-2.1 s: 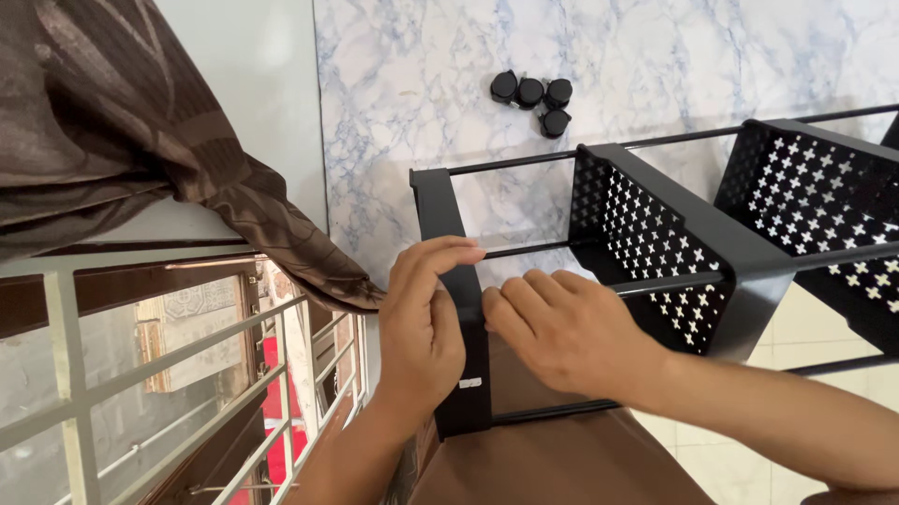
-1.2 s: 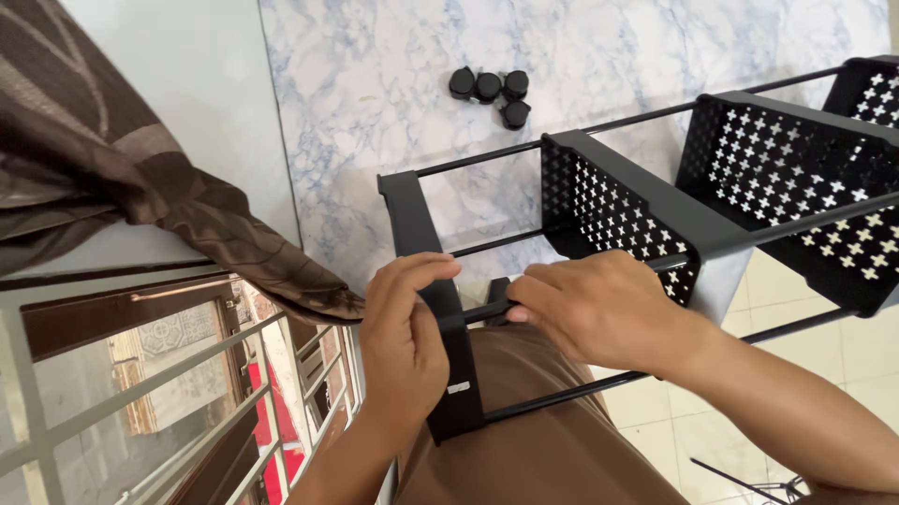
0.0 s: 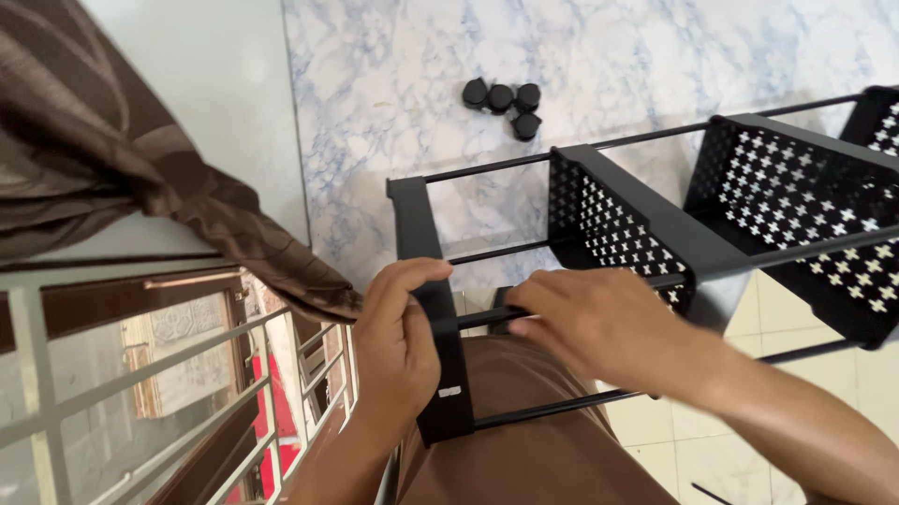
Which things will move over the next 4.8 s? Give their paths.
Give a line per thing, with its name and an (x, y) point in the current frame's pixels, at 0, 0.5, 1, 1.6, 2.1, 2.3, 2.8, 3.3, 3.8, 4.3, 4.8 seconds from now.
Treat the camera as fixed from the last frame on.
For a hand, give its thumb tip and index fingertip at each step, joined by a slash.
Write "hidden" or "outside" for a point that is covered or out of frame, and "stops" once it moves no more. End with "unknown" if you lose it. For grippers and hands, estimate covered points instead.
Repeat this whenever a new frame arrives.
left hand: (406, 305)/(440, 273) (412, 310)/(446, 276) (410, 304)/(445, 270) (405, 299)/(438, 267) (404, 294)/(436, 264) (406, 309)/(443, 275) (413, 313)/(446, 278) (414, 317)/(449, 282) (403, 307)/(437, 272) (418, 303)/(389, 254) (407, 317)/(427, 294)
right hand: (513, 331)/(517, 305) (477, 341)/(494, 325) (495, 334)/(511, 304) (507, 326)/(520, 313) (579, 306)/(595, 288) (579, 315)/(585, 322) (480, 346)/(481, 320) (485, 350)/(498, 330) (557, 316)/(582, 309) (618, 326)/(629, 290) (610, 320)/(630, 296)

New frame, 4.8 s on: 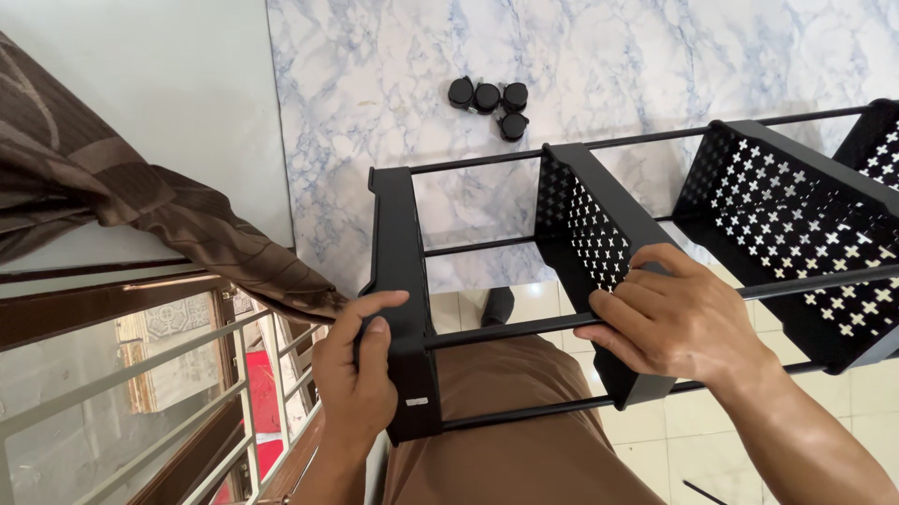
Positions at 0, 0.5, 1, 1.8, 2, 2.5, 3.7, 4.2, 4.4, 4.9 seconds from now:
black tiered basket rack: (629, 241) (629, 230) (624, 227) (615, 223) (610, 221) (611, 216) (632, 165) (634, 187) (627, 196) (624, 227)
left hand: (376, 322)/(397, 299) (370, 323)/(391, 309) (372, 330)/(344, 244) (411, 270)/(399, 267) (414, 271)/(400, 263) (415, 257)/(395, 256) (410, 270)/(396, 260) (313, 290)/(309, 221) (328, 252)/(302, 181) (393, 280)/(374, 218)
right hand: (577, 328)/(597, 304) (573, 323)/(595, 303) (556, 342)/(576, 321) (576, 304)/(587, 280) (583, 233)/(633, 184) (591, 224)/(633, 174) (609, 243)/(695, 228) (538, 278)/(523, 248) (526, 295)/(528, 268) (526, 326)/(532, 305)

